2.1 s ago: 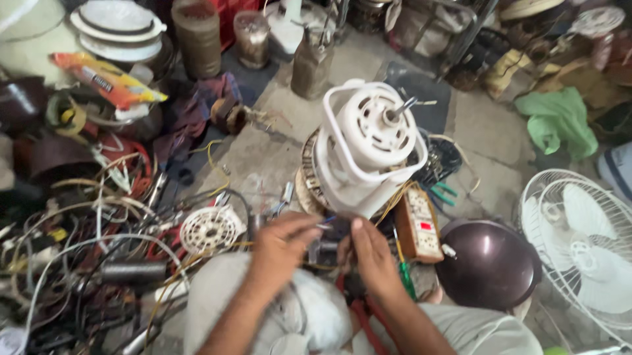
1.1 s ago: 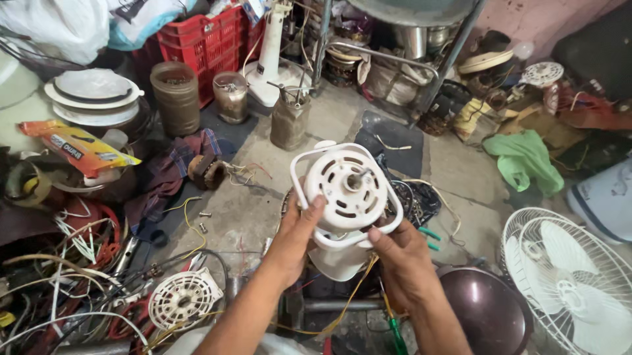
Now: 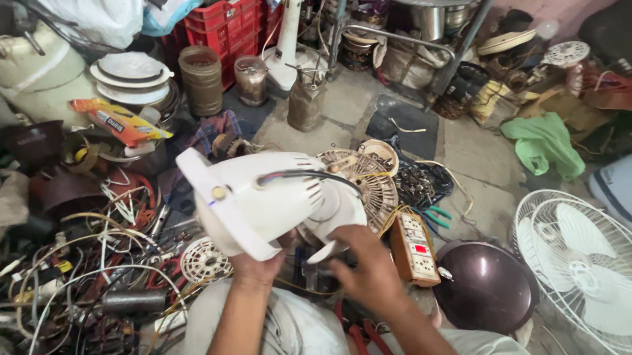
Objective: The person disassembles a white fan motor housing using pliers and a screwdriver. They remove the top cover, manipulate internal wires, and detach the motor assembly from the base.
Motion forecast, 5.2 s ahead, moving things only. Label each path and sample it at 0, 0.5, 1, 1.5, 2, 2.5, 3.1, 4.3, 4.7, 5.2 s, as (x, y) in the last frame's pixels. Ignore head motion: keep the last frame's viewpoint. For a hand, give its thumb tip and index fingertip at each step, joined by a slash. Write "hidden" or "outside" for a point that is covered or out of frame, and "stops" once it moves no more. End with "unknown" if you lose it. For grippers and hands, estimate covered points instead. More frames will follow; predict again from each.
white fan motor housing: (259, 197) (250, 202) (300, 203) (310, 208) (309, 209) (342, 220) (343, 213) (310, 206) (314, 209) (318, 215)
white plastic fan base: (338, 212) (370, 166) (379, 166) stops
small metal bracket: hidden hidden hidden hidden hidden hidden hidden (377, 197) (360, 222) (357, 245)
left hand: (221, 209)/(259, 186) (219, 214)/(252, 181) (258, 213)/(286, 194) (276, 209)/(295, 199) (270, 211)/(299, 198) (300, 208)/(325, 208) (301, 208)/(316, 200) (282, 208)/(300, 199) (285, 213)/(301, 202) (285, 210)/(308, 196)
right hand: (332, 264)/(334, 237) (354, 255)/(333, 241) (369, 240)/(352, 226) (362, 268)/(371, 240) (371, 222)/(369, 208) (383, 242)/(383, 214) (386, 227)/(386, 208) (362, 234)/(410, 186) (350, 248)/(364, 220) (342, 267)/(381, 233)

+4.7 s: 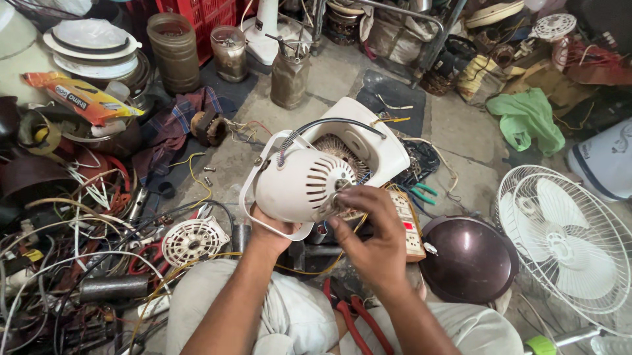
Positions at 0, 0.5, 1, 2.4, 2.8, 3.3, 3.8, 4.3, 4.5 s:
white fan motor housing: (299, 184) (303, 189) (307, 191) (309, 182) (321, 178) (328, 178) (337, 178) (340, 175) (341, 174)
small metal bracket: (346, 195) (342, 218) (365, 220) (339, 196) (346, 190) (359, 194) (358, 192) (370, 191) (365, 188)
left hand: (269, 188)/(285, 177) (268, 184)/(292, 170) (272, 190)/(288, 168) (280, 183)/(302, 171) (277, 167)/(303, 164) (264, 169)/(275, 169) (350, 203)/(347, 178) (365, 197)/(367, 175) (362, 192)/(365, 172)
right hand: (334, 220)/(349, 190) (326, 239)/(366, 204) (347, 235)/(361, 207) (325, 227)/(357, 156) (327, 210)/(365, 162) (334, 210)/(371, 162) (343, 212)/(371, 166) (351, 210)/(369, 181) (350, 209)/(367, 184)

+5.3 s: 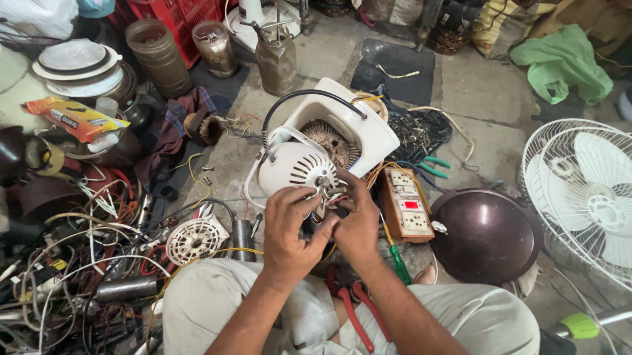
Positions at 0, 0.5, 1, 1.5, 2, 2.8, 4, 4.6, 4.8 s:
green-handled screwdriver: (396, 258) (396, 258) (396, 258) (396, 258) (396, 258) (396, 258) (395, 258) (398, 236) (437, 234)
small metal bracket: (326, 192) (336, 190) (346, 180) (346, 185) (342, 180) (328, 182) (346, 178) (338, 184) (340, 184)
left hand: (332, 219)/(317, 197) (327, 209)/(319, 166) (323, 215)/(289, 154) (325, 212)/(282, 165) (327, 206)/(280, 164) (325, 208)/(284, 159) (322, 209)/(284, 158) (319, 211)/(279, 160) (318, 212)/(280, 158)
right hand: (330, 212)/(339, 173) (326, 207)/(343, 173) (352, 243)/(359, 221) (343, 286)/(346, 276) (355, 244)/(365, 221) (333, 190)/(329, 167) (392, 279)/(397, 256) (397, 244)/(406, 229) (458, 243)/(474, 238)

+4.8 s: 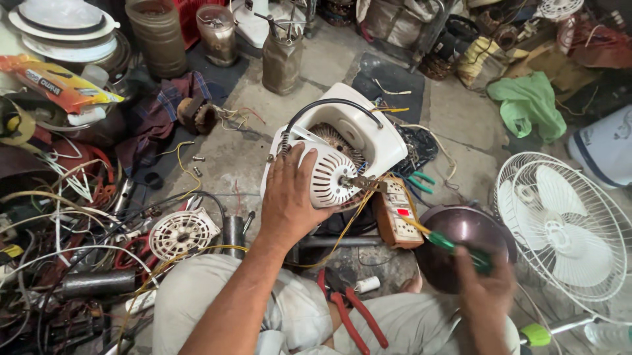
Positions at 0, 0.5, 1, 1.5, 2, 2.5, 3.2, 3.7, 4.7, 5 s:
white fan motor housing: (321, 175) (320, 174) (316, 173) (315, 174) (316, 174) (315, 174) (311, 175) (312, 174) (306, 174) (295, 172)
green-handled screwdriver: (440, 240) (413, 220) (406, 214) (395, 202) (394, 203) (396, 201) (400, 201) (400, 202) (360, 157) (345, 159)
left hand: (336, 209)/(313, 151) (334, 207)/(311, 150) (338, 205)/(309, 149) (338, 204)/(309, 149) (337, 204)/(309, 149) (339, 207)/(309, 150) (342, 197)/(327, 170) (343, 198)/(332, 178) stops
right hand: (459, 250)/(472, 246) (439, 227)/(451, 221) (431, 219)/(442, 217) (421, 211)/(423, 203) (419, 224)/(419, 197) (426, 212)/(422, 192) (425, 212)/(427, 191) (420, 219)/(430, 192) (345, 172)/(361, 159) (343, 173)/(351, 164)

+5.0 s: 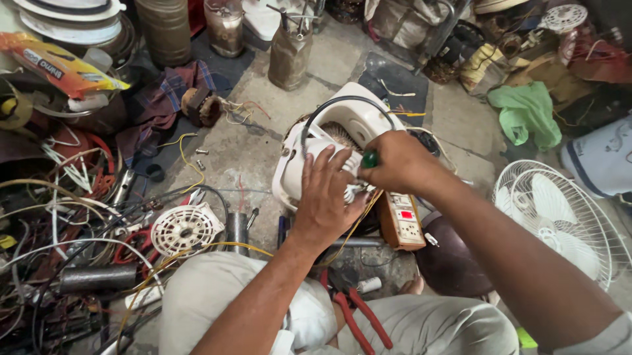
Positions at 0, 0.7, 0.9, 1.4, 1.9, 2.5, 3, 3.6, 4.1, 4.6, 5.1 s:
white fan motor housing: (316, 170) (319, 174) (319, 175) (318, 174) (320, 170) (320, 170) (320, 172) (322, 175) (336, 191) (331, 180) (337, 187)
green-handled screwdriver: (368, 160) (364, 167) (372, 159) (415, 128) (376, 166) (370, 168) (398, 116) (393, 238) (383, 216) (372, 212) (382, 212)
small metal bracket: hidden hidden hidden hidden (387, 194) hidden hidden (373, 191) (369, 193) (372, 192) (375, 191)
left hand: (362, 195)/(351, 175) (361, 195)/(353, 175) (361, 194)/(354, 175) (357, 199)/(349, 181) (358, 199)/(345, 166) (358, 196)/(347, 163) (359, 204)/(350, 164) (359, 200)/(363, 173) (367, 181)/(369, 173) (361, 186)/(360, 166) (361, 183)/(362, 175)
right hand: (363, 173)/(370, 164) (367, 177)/(363, 164) (365, 174)/(369, 164) (379, 187)/(363, 175) (367, 184)/(371, 180) (364, 176)/(369, 168) (380, 121)/(383, 123) (369, 228)/(390, 196) (375, 202)/(380, 185) (375, 206)/(377, 185) (371, 200)/(379, 185)

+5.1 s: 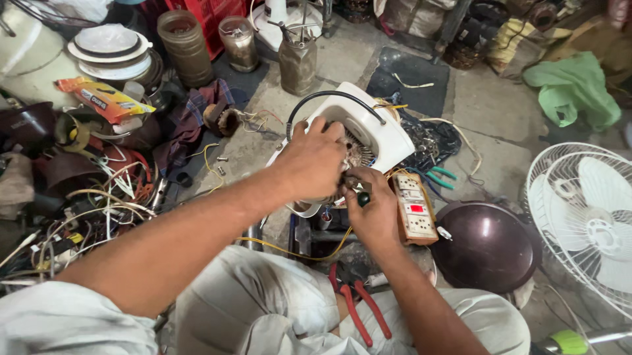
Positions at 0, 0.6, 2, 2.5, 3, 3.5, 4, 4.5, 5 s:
white fan motor housing: (311, 176) (313, 171) (292, 162) (290, 163) (294, 165) (293, 148) (294, 168) (290, 164) (314, 161)
green-handled screwdriver: (361, 198) (406, 266) (387, 254) (387, 254) (387, 254) (387, 254) (387, 254) (387, 254) (390, 245)
red-handled pliers: (354, 297) (354, 296) (407, 164) (407, 165) outside (233, 149) (253, 105) (343, 352) (365, 343)
small metal bracket: (350, 177) (358, 184) (345, 175) hidden hidden hidden hidden (340, 165) (308, 139)
left hand: (335, 171)/(335, 163) (340, 173)/(327, 154) (330, 184)/(310, 138) (329, 184)/(306, 138) (337, 203)/(332, 166) (333, 178)/(323, 145) (343, 187)/(337, 162) (326, 173)/(326, 155) (310, 146)/(309, 137)
right hand: (347, 187)/(351, 171) (358, 272)/(372, 254) (432, 181)/(405, 164) (429, 182)/(410, 170) (368, 71)/(339, 55) (231, 151)/(237, 144) (266, 144)/(261, 127) (388, 320)/(385, 299) (404, 246)/(405, 240)

